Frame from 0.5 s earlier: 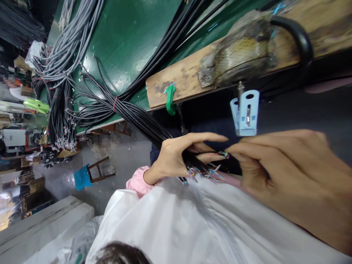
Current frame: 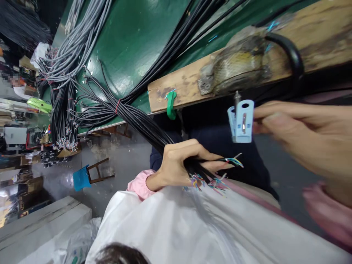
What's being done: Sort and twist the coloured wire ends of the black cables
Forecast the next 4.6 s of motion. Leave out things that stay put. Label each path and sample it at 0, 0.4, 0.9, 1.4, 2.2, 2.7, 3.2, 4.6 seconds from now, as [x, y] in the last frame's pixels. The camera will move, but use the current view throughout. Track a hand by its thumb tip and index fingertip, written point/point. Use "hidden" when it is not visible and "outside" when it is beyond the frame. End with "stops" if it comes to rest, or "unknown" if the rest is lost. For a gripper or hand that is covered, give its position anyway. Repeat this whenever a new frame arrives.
left hand: [244, 173]/[218, 165] [245, 160]/[227, 154] [240, 171]/[232, 160] [222, 177]/[209, 161] [221, 172]/[220, 161] [224, 162]/[219, 149] [210, 171]/[216, 168] [252, 156]/[227, 149]
right hand: [249, 111]/[224, 124] [248, 103]/[223, 130] [260, 128]/[237, 150] [195, 165]/[197, 172] [223, 155]/[226, 168] [214, 154]/[219, 161] [223, 151]/[226, 160] [256, 102]/[226, 129]

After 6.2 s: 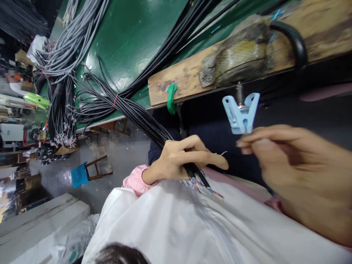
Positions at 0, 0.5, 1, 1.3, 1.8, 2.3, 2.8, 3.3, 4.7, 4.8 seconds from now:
left hand: [214, 161]/[219, 164] [218, 160]/[222, 164] [240, 161]/[229, 152] [240, 163]/[237, 153] [225, 172]/[219, 170] [207, 164]/[227, 163] [223, 160]/[220, 151] unknown

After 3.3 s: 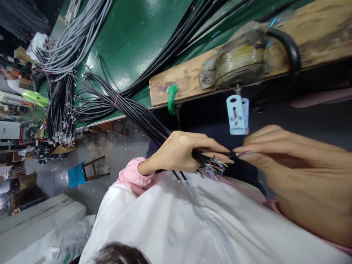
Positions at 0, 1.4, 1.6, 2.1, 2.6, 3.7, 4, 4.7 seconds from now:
right hand: [227, 148]/[237, 160] [242, 149]/[230, 159] [247, 144]/[239, 152] [236, 152]/[237, 161] [259, 130]/[249, 136] unknown

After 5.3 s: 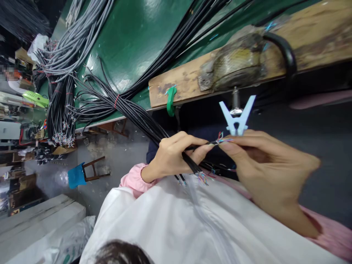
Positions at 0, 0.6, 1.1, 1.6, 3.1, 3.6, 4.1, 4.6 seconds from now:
left hand: [215, 148]/[208, 144] [212, 144]/[207, 144] [211, 141]/[203, 142] [223, 152]/[218, 147] [246, 154]/[217, 146] [216, 162]/[210, 156] [216, 155]/[210, 147] [220, 156]/[227, 148]
right hand: [218, 138]/[216, 147] [222, 139]/[222, 147] [223, 143]/[222, 142] [214, 145]/[226, 151] [257, 91]/[213, 121] [236, 150]/[226, 164] [218, 145]/[221, 147] [233, 146]/[241, 159]

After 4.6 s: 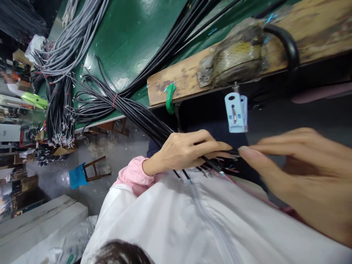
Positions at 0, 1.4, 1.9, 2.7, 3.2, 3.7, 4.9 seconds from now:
left hand: [221, 154]/[227, 145] [203, 161]/[218, 154] [196, 169]/[193, 166] [219, 160]/[208, 158] [250, 140]/[215, 149] [236, 138]/[226, 142] [223, 150]/[214, 143]
right hand: [233, 143]/[242, 156] [216, 157]/[222, 154] [220, 156]/[212, 161] [221, 149]/[213, 157] [246, 89]/[213, 112] [254, 87]/[207, 114] [224, 143]/[230, 139]

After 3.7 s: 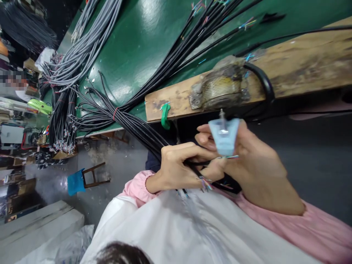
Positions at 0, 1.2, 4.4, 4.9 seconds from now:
left hand: [224, 161]/[217, 162] [215, 170]/[207, 161] [216, 172]/[231, 172] [205, 174]/[229, 179]
right hand: [235, 119]/[199, 135] [214, 163]/[219, 161] [213, 115]/[220, 138] [213, 136]/[220, 151]

